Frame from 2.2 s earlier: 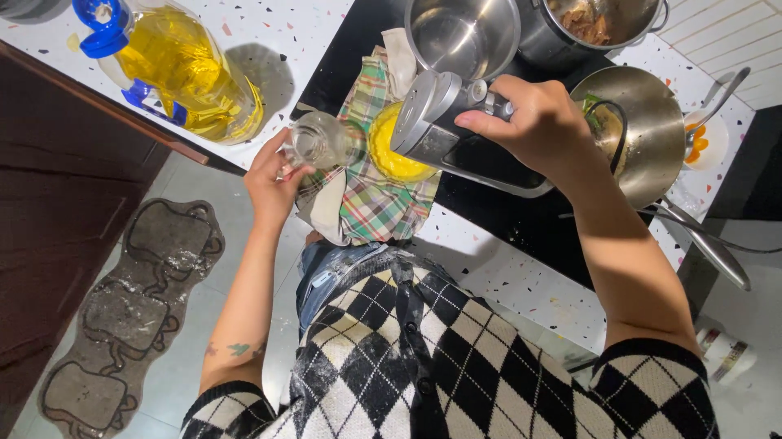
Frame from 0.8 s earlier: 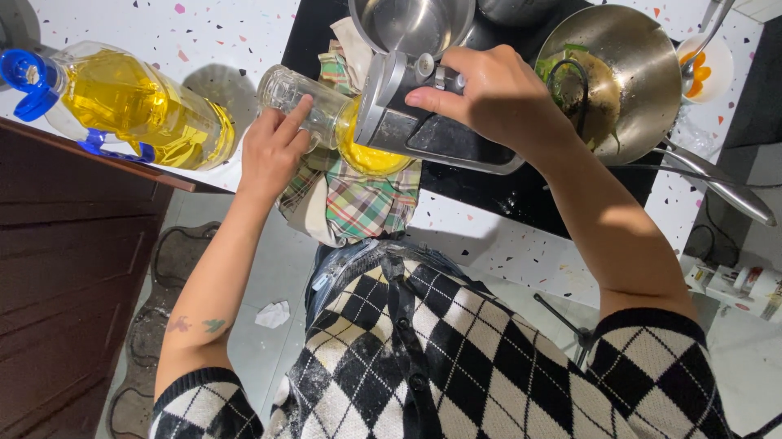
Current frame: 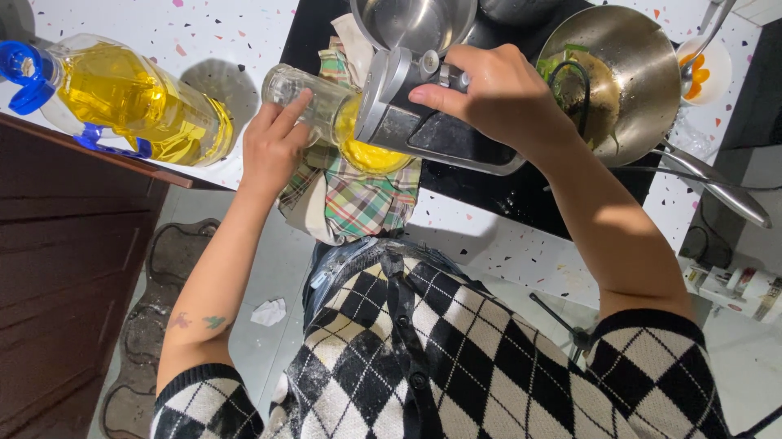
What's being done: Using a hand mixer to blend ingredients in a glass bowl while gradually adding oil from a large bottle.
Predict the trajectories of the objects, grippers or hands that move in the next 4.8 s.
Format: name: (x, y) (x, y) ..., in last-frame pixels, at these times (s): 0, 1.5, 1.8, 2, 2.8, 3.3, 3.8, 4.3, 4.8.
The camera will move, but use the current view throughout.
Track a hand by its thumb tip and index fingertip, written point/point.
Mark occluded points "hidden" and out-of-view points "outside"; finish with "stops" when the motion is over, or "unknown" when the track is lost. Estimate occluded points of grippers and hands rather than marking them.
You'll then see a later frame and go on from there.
black and silver hand mixer: (436, 111) (407, 106) (404, 108) (404, 106) (403, 108) (408, 106) (407, 108) (404, 107) (400, 109)
clear glass mug: (309, 105) (273, 107) stops
left hand: (303, 137)/(295, 138) (400, 176)/(324, 119) stops
right hand: (415, 100)/(450, 84) (385, 82)/(427, 71) (383, 81)/(423, 72) (382, 83)/(419, 65) (382, 90)/(399, 63) (385, 92)/(405, 60) (381, 90)/(403, 60) (383, 93)/(400, 64) (381, 89)/(396, 64)

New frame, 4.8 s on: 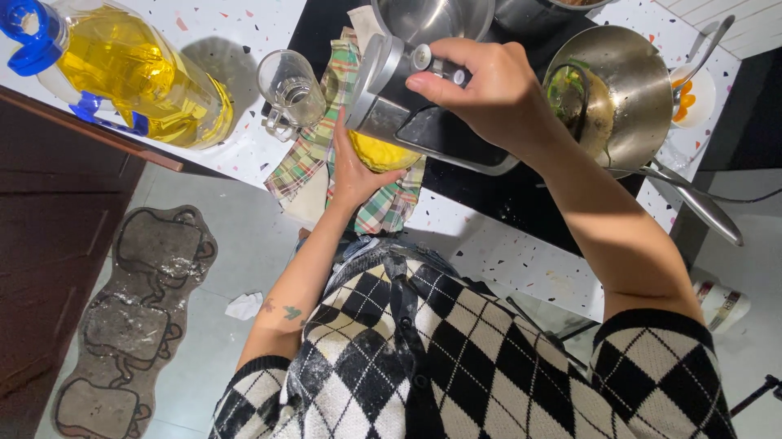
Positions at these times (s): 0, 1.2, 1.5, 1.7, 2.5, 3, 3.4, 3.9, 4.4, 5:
black and silver hand mixer: (429, 105) (457, 114) (429, 110) (452, 115) (435, 103) (443, 98) (445, 97) (451, 96) (456, 99) (458, 100)
clear glass mug: (292, 91) (292, 91) (292, 91) (292, 91) (292, 91) (292, 91) (300, 98) (313, 111) (331, 96) (335, 87)
left hand: (404, 173)/(338, 108) (404, 173)/(339, 109) (404, 173)/(338, 109) (404, 173)/(339, 110) (404, 177)/(328, 111) (301, 133)/(258, 121) (296, 131)/(278, 122) (291, 140)/(282, 136) (304, 126)/(308, 121) (310, 121)/(310, 120)
right hand: (415, 83)/(428, 59) (434, 99)/(458, 72) (417, 92)/(430, 68) (429, 95)/(454, 71) (422, 79)/(433, 57) (431, 74)/(446, 54) (426, 73)/(443, 54) (430, 71)/(445, 49) (432, 74)/(447, 48) (436, 75)/(450, 50)

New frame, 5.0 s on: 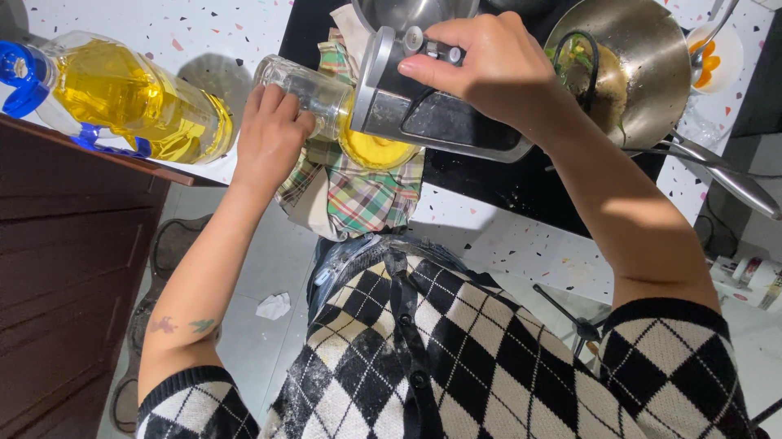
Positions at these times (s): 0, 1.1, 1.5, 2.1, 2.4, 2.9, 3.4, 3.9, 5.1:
black and silver hand mixer: (437, 94) (434, 93) (435, 92) (433, 85) (428, 84) (416, 92) (430, 106) (422, 115) (429, 99)
clear glass mug: (304, 96) (304, 95) (308, 94) (303, 78) (288, 82) (286, 91) stops
left hand: (301, 128)/(301, 127) (304, 129)/(306, 121) (306, 125)/(310, 118) (294, 114)/(281, 116) (300, 112)/(277, 126) (301, 120)/(285, 139) (391, 184)/(323, 123) (394, 173)/(343, 121) (395, 173)/(337, 117)
right hand: (409, 71)/(425, 42) (408, 69)/(427, 50) (409, 67)/(428, 45) (407, 58)/(427, 36) (403, 58)/(421, 36) (394, 65)/(407, 53) (405, 85)/(421, 64) (399, 99)/(410, 84) (400, 85)/(422, 44)

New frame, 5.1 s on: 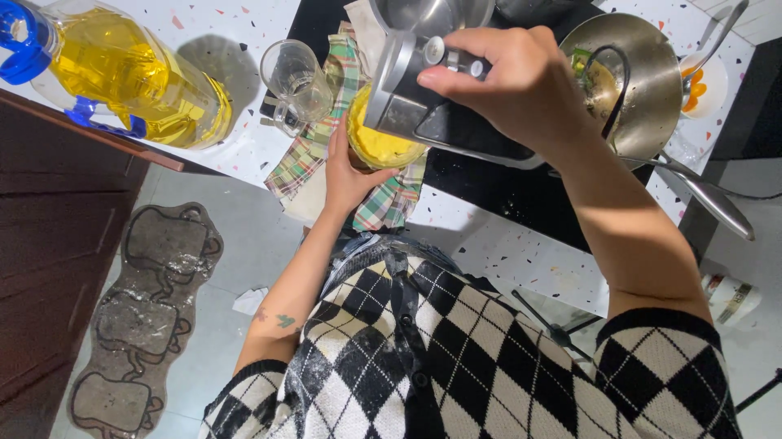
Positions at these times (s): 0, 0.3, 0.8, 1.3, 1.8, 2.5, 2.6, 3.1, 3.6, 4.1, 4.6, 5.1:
black and silver hand mixer: (451, 100) (451, 119) (458, 109) (455, 99) (453, 100) (434, 100) (435, 107) (438, 93) (458, 99) (445, 114) (456, 107) (451, 106)
right hand: (425, 84)/(448, 45) (426, 106)/(440, 81) (432, 90)/(443, 63) (439, 76)/(455, 46) (436, 80)/(449, 57) (421, 82)/(431, 58) (425, 91)/(429, 70) (429, 68)/(443, 45) (440, 72)/(466, 43) (437, 91)/(434, 77) (453, 74)/(457, 65) (467, 66)/(470, 89)

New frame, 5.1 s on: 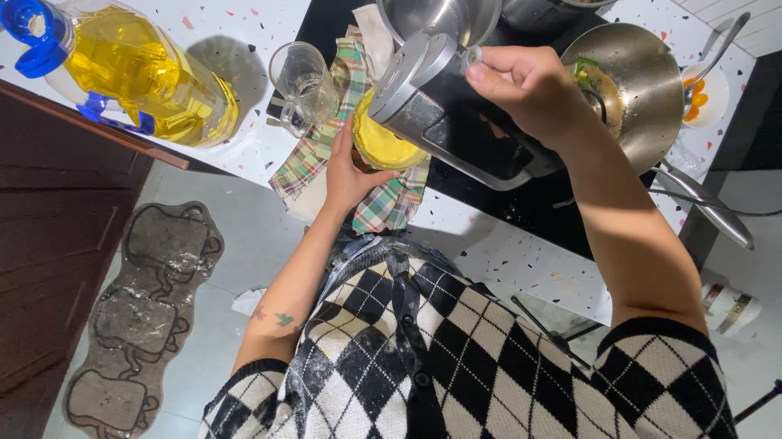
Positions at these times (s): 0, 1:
black and silver hand mixer: (456, 111) (474, 130)
right hand: (473, 72)/(475, 95) (500, 108)/(473, 82)

